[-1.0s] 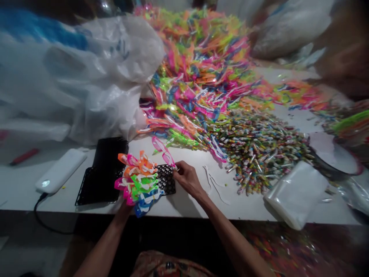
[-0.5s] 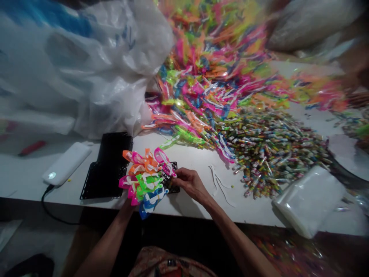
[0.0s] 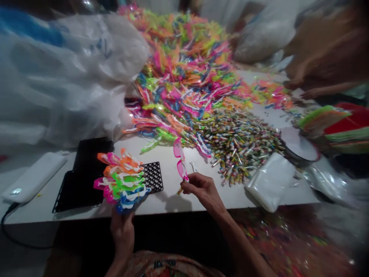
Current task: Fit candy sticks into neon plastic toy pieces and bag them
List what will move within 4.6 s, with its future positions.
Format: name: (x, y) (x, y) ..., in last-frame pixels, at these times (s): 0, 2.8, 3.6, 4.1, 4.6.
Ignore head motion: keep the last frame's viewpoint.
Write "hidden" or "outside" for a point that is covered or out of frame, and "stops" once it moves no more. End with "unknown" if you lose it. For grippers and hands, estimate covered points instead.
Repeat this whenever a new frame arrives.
pink plastic toy glasses: (180, 160) hidden (210, 190) (222, 193) (220, 196)
black perforated rack with neon toy glasses: (128, 182) hidden hidden (144, 204) (144, 204)

